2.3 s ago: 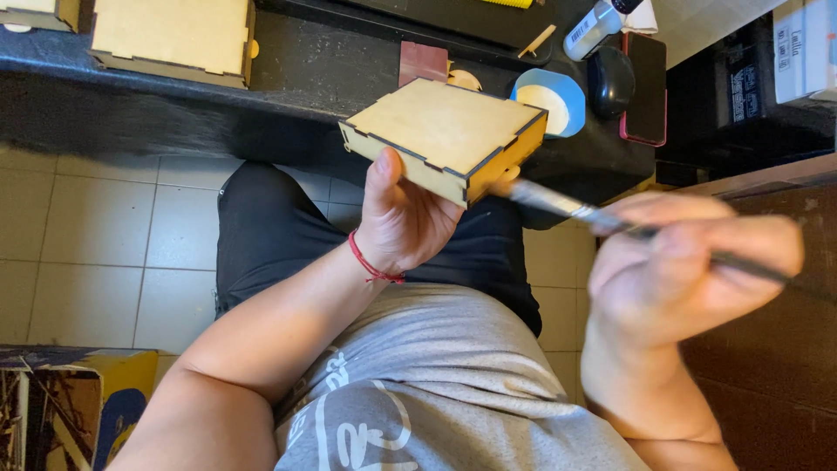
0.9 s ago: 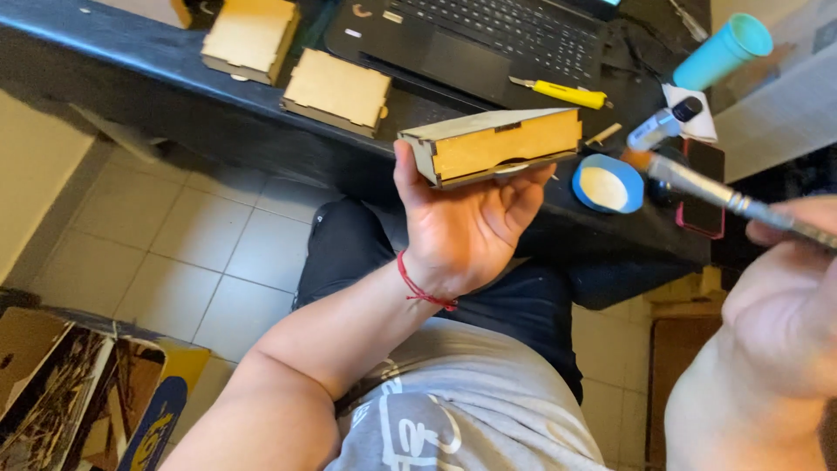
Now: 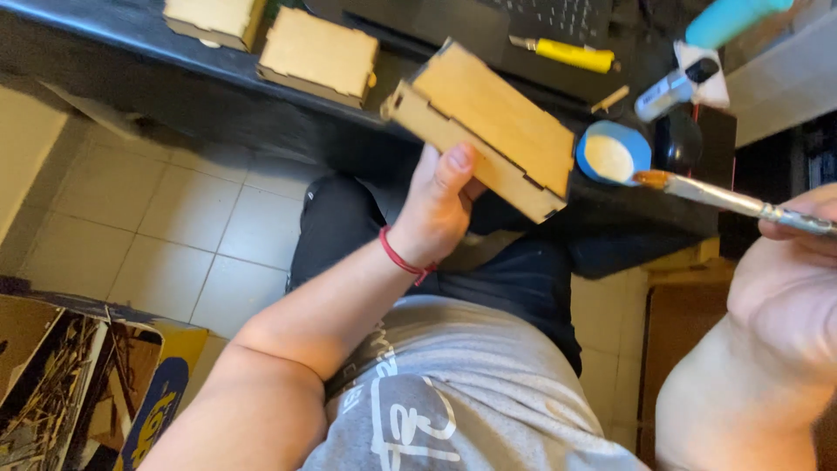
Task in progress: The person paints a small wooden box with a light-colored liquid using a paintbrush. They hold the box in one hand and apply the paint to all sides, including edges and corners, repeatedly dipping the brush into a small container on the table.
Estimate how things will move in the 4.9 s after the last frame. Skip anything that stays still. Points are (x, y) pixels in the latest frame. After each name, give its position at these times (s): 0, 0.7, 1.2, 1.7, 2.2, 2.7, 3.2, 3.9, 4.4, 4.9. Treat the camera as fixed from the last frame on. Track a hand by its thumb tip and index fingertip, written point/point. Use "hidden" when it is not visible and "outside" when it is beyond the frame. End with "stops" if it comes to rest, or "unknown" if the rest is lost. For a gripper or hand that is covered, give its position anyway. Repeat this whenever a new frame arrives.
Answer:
engraved wooden box: (481, 131) (513, 181) (515, 203) (532, 228) (553, 207) (563, 188) (464, 169) (498, 185) (500, 192) (464, 196)
black-handled paintbrush: (804, 222) hidden hidden (723, 233) (663, 236) (661, 242) (722, 234) (612, 244) (627, 202) (649, 178)
left hand: (465, 153)/(480, 112) (522, 179)/(496, 133) (522, 253)/(518, 250) (530, 263)/(535, 275) (538, 234)/(585, 260) (487, 204)/(535, 194) (439, 164)/(488, 157) (472, 179)/(500, 169) (477, 179)/(511, 179) (446, 179)/(484, 194)

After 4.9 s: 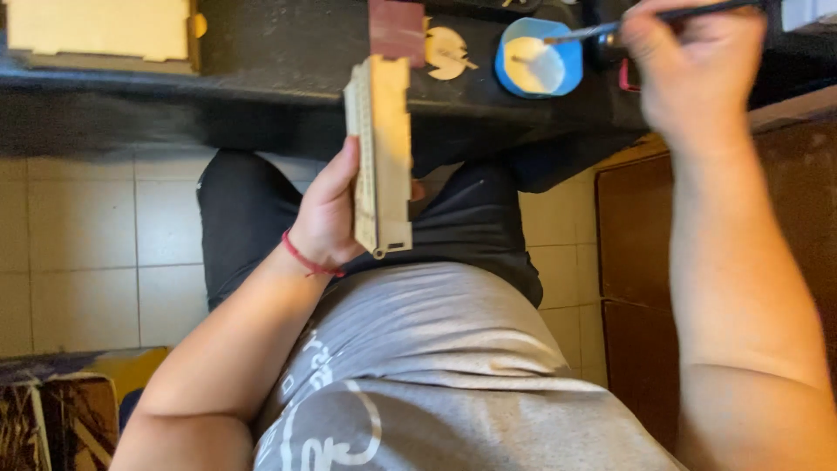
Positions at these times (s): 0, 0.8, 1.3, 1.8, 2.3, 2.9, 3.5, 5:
engraved wooden box: (381, 154) (464, 99) (466, 102) (467, 105) (459, 111) (467, 119) (480, 136) (485, 124)
black-handled paintbrush: (586, 94) (601, 50) (611, 77) (581, 60) (629, 54) (637, 191) (666, 141) (640, 255)
left hand: (352, 140)/(404, 145) (436, 91)/(481, 92) (440, 90)/(480, 85) (443, 91)/(485, 92) (437, 106)/(472, 104) (442, 106)/(484, 107) (454, 118)/(485, 105) (454, 106)/(492, 101)

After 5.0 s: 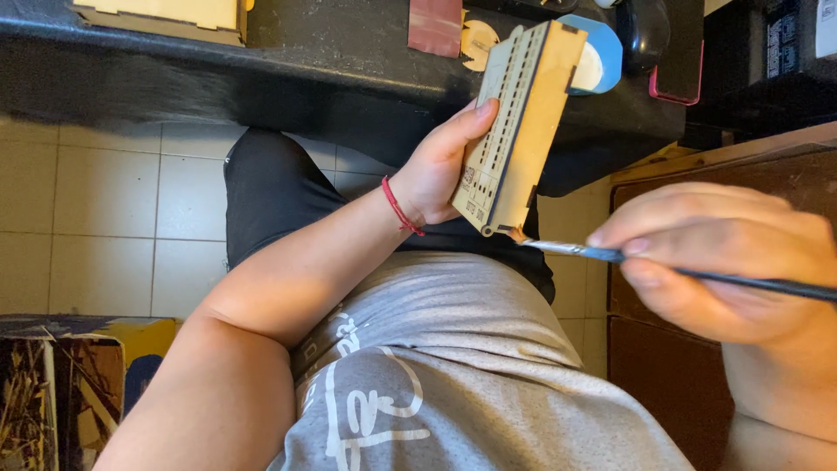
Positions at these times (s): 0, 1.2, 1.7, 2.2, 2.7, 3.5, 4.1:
engraved wooden box: (521, 128) (525, 122) (524, 118) (526, 127) (531, 156) (537, 165) (535, 168)
black-handled paintbrush: (674, 268) (685, 241) (660, 256) (716, 231) (805, 78) (800, 117) (737, 273)
left hand: (492, 107)/(529, 106) (495, 106)/(528, 94) (491, 102)/(526, 93) (493, 109)/(531, 101) (507, 130)/(542, 112) (512, 141)/(548, 119) (511, 139)/(544, 117)
right hand: (642, 260)/(642, 246) (661, 247)/(655, 229) (645, 254)/(654, 244) (691, 247)/(712, 226) (798, 95)/outside (780, 116)/(820, 103) (683, 267)/(680, 252)

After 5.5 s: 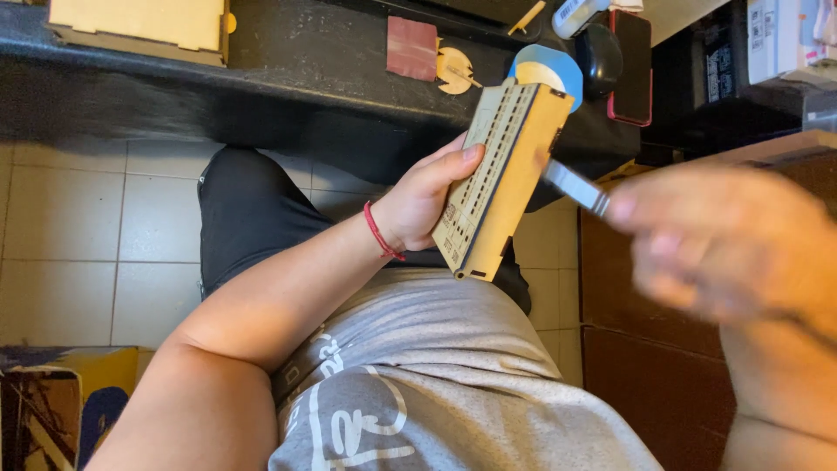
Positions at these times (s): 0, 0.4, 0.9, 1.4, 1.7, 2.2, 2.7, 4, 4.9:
engraved wooden box: (504, 179) (510, 174) (503, 158) (502, 157) (507, 177) (508, 189) (508, 194) (504, 191) (508, 179)
black-handled paintbrush: (687, 262) (689, 239) (618, 337) (660, 218) (684, 238) (751, 142) (724, 180) (710, 246) (694, 240)
left hand: (479, 152)/(510, 141) (484, 150)/(513, 138) (475, 137)/(508, 127) (473, 137)/(509, 128) (481, 151)/(513, 138) (484, 165)/(518, 147) (486, 169)/(517, 151) (483, 164)/(512, 146) (483, 152)/(515, 140)
right hand: (633, 246)/(656, 237) (632, 238)/(651, 232) (577, 335)/(585, 322) (651, 248)/(666, 231) (654, 258)/(664, 232) (732, 161)/(762, 134) (733, 172)/(762, 146) (685, 213)/(671, 214) (671, 241)/(661, 205)

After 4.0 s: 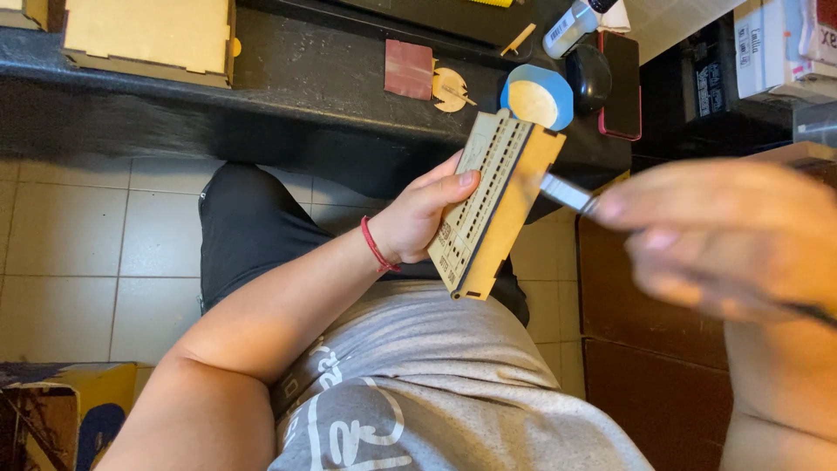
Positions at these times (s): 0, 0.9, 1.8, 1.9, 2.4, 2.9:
engraved wooden box: (496, 204) (499, 192) (493, 166) (492, 163) (401, 131) (330, 90)
black-handled paintbrush: (687, 255) (676, 250) (567, 371) (607, 353) (662, 321) (621, 166)
left hand: (474, 178)/(502, 161) (473, 167)/(505, 155) (465, 150)/(495, 137) (463, 147)/(491, 132) (362, 137)/(370, 110) (317, 122)/(307, 118)
right hand: (663, 224)/(648, 225) (654, 250)/(644, 216) (540, 376)/(541, 360) (577, 373)/(564, 342) (677, 336)/(686, 323) (606, 177)/(608, 159)

